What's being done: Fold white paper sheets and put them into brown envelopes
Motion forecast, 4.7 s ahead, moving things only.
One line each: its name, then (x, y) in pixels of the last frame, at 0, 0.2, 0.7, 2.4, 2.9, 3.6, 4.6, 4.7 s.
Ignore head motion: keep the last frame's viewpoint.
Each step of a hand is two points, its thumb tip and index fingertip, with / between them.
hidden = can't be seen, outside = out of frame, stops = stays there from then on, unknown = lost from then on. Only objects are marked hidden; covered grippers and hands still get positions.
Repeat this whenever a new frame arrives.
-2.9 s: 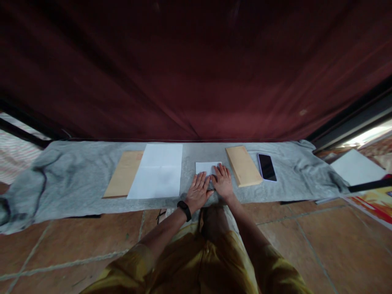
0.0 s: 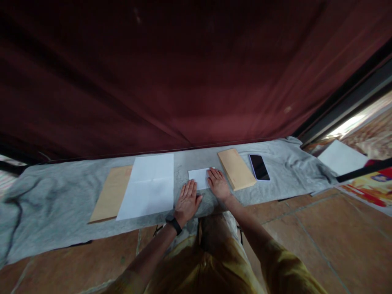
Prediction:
left hand: (201, 197)/(197, 184) (201, 194)/(196, 182) (201, 185)/(196, 174) (195, 184)/(194, 183) (196, 184)/(199, 184) (185, 184)/(180, 176) (189, 188)/(185, 181) (188, 188)/(186, 181)
right hand: (209, 179)/(207, 172) (209, 180)/(208, 171) (207, 182)/(208, 171) (215, 183)/(214, 174) (222, 181)/(214, 178) (213, 187)/(210, 184) (203, 200)/(199, 191) (204, 199)/(200, 190)

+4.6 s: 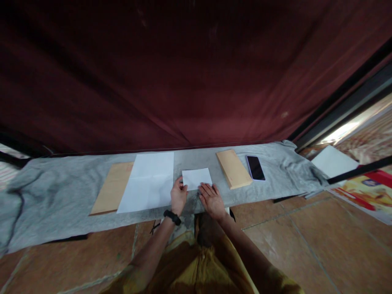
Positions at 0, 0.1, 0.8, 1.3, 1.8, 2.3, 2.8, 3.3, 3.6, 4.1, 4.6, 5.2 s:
left hand: (188, 185)/(184, 178) (187, 185)/(185, 178) (200, 198)/(199, 186) (194, 184)/(191, 174) (200, 195)/(202, 186) (196, 203)/(195, 190) (197, 202)/(190, 190) (207, 203)/(202, 189) (207, 203)/(202, 188) (204, 203)/(201, 188) stops
right hand: (201, 197)/(197, 188) (202, 196)/(198, 187) (204, 194)/(202, 185) (205, 180)/(203, 174) (205, 184)/(203, 176) (204, 196)/(200, 187) (209, 195)/(207, 186) (207, 197)/(204, 188) (209, 195)/(206, 186) (211, 193)/(209, 185) (209, 182)/(207, 175) (210, 188)/(206, 182)

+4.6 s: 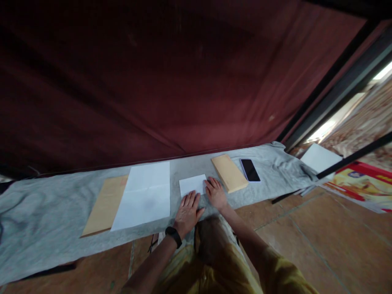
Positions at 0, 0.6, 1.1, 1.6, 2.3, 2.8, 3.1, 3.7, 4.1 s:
left hand: (203, 209)/(201, 196) (202, 209)/(200, 196) (202, 209)/(201, 195) (202, 209)/(200, 196) (198, 188)/(199, 183) (194, 192)/(193, 191) (192, 193)/(193, 190) (185, 194)/(186, 187) (198, 206)/(199, 197)
right hand: (207, 188)/(205, 182) (209, 195)/(204, 189) (212, 192)/(209, 188) (206, 188)/(206, 187) (202, 199)/(196, 191) (216, 197)/(213, 188) (203, 206)/(199, 198) stops

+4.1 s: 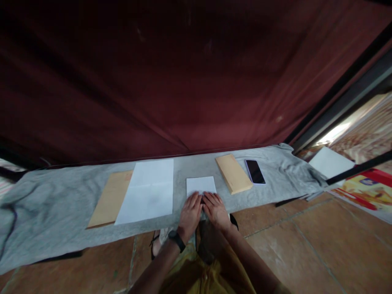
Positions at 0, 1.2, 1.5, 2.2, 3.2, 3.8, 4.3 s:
left hand: (200, 205)/(202, 196) (200, 201)/(198, 189) (195, 190)/(191, 180) (192, 184)/(191, 183) (195, 193)/(194, 189) (189, 193)/(188, 184) (190, 195)/(191, 185)
right hand: (205, 206)/(200, 198) (214, 205)/(210, 195) (214, 204)/(210, 194) (214, 203)/(210, 194) (212, 192)/(206, 192) (208, 201)/(204, 192) (206, 198)/(206, 189)

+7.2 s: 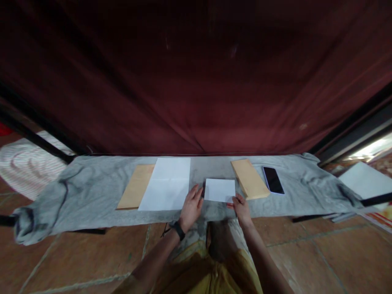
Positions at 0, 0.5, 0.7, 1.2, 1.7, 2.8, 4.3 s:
brown envelope: (137, 186) (137, 186) (137, 185) (133, 186) (76, 181) (193, 204) (195, 222)
left hand: (202, 200)/(204, 189) (137, 193)/(121, 192) (136, 194)/(126, 194) (127, 191)/(124, 198) (94, 194)/(95, 196) (200, 218)/(195, 212) (200, 240)/(207, 205)
right hand: (233, 196)/(231, 196) (231, 197)/(232, 192) (230, 197)/(231, 193) (230, 198)/(231, 193) (231, 198)/(233, 192) (210, 210)/(205, 210) (213, 221)/(211, 218)

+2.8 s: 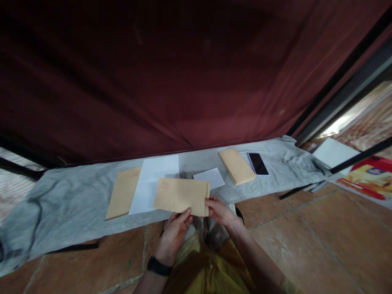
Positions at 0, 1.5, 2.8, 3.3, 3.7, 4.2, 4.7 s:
brown envelope: (182, 197) (186, 214) (195, 215) (191, 210) (185, 206) (175, 201) (174, 201)
left hand: (192, 210)/(187, 205) (194, 231)/(198, 196) (198, 231)/(214, 209) (192, 224)/(204, 199) (185, 218)/(194, 191) (175, 214)/(181, 186) (174, 215)/(178, 187)
right hand: (200, 200)/(196, 201) (205, 210)/(203, 208) unknown

